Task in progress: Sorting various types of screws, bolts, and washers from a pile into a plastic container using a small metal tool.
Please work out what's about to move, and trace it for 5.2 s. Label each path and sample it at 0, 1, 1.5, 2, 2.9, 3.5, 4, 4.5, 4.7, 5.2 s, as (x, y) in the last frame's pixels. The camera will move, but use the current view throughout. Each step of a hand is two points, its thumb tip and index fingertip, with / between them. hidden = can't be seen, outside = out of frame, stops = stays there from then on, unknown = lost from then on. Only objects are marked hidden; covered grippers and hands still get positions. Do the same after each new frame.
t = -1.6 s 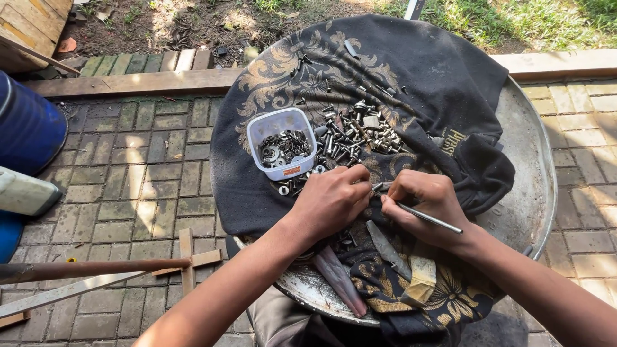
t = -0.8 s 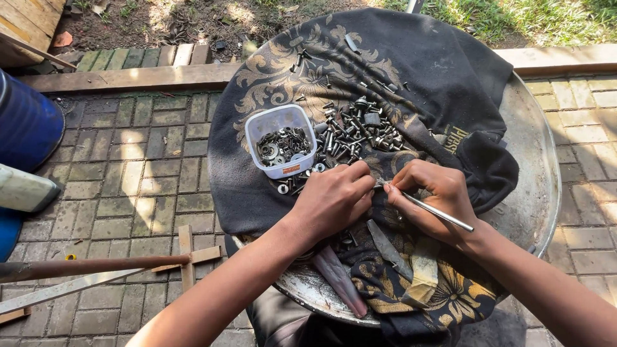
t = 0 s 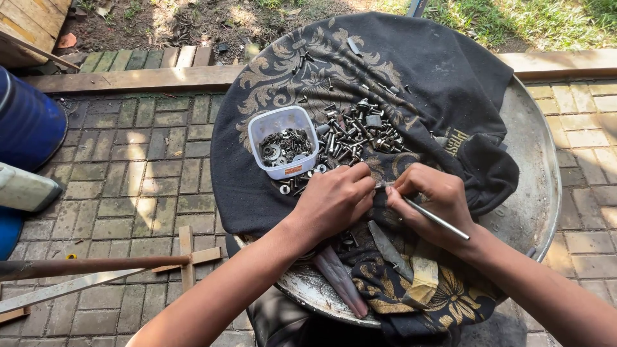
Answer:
thin metal pick tool: (428, 214) (427, 219) (423, 219) (423, 218) (430, 201) (440, 185) (443, 195) (436, 199) (436, 202) (432, 204)
right hand: (388, 187)/(400, 201) (390, 189)/(404, 202) (386, 194)/(401, 208) (385, 195)/(400, 206) (387, 193)/(395, 197) (397, 182)/(403, 180) (396, 191)/(407, 192) (395, 192)/(405, 193) (393, 196)/(402, 198) (392, 196)/(403, 197)

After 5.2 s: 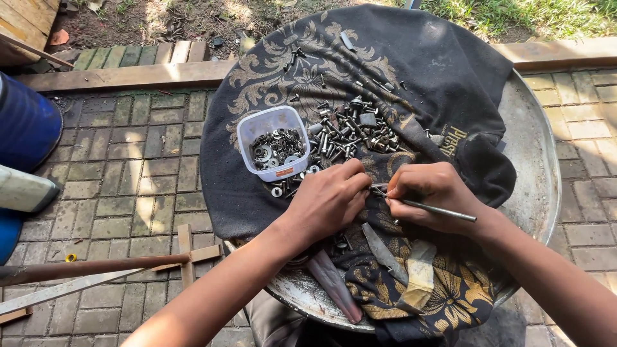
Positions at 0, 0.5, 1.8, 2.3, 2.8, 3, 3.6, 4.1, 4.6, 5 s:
thin metal pick tool: (427, 207) (413, 219) (414, 219) (419, 216) (420, 216) (421, 214) (416, 221) (418, 217) stops
right hand: (386, 199)/(397, 200) (381, 196)/(391, 201) (375, 205)/(389, 209) (379, 201)/(389, 205) (381, 198)/(391, 201) (381, 194)/(393, 199) (380, 199)/(394, 206) (381, 196)/(391, 202) (384, 193)/(390, 200) (382, 199)/(393, 204)

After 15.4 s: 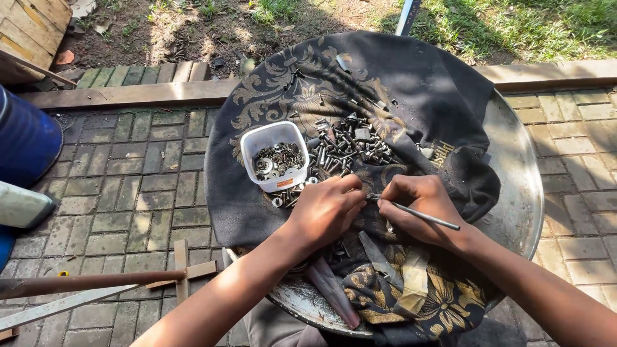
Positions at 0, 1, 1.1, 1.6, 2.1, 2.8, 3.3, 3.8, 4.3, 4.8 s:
thin metal pick tool: (415, 213) (418, 201) (424, 195) (421, 201) (417, 206) (422, 202) (418, 207) (422, 196) stops
right hand: (380, 202)/(384, 206) (381, 212)/(380, 212) (383, 199)/(378, 200) (378, 213)/(379, 213) (380, 214)/(378, 214) (382, 205)/(377, 206) (379, 213)/(375, 214) (386, 199)/(380, 197) (383, 199)/(377, 195) (381, 201)/(375, 200)

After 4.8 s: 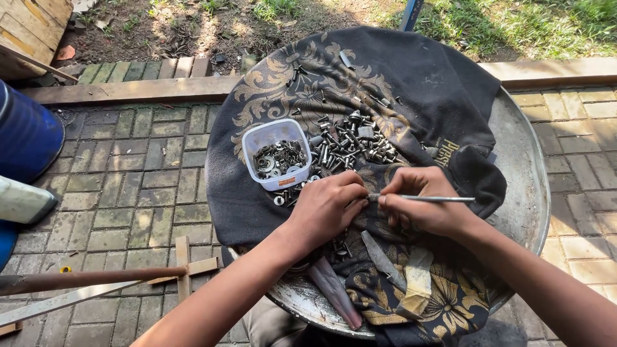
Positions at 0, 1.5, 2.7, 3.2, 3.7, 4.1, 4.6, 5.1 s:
thin metal pick tool: (424, 199) (421, 205) (425, 207) (421, 210) stops
right hand: (384, 201)/(378, 199) (381, 206)/(375, 204) (380, 206)/(377, 201) (382, 203)/(379, 199) (381, 207)/(383, 201) (379, 209)/(385, 209) (379, 208)/(383, 208) (378, 209)/(379, 208)

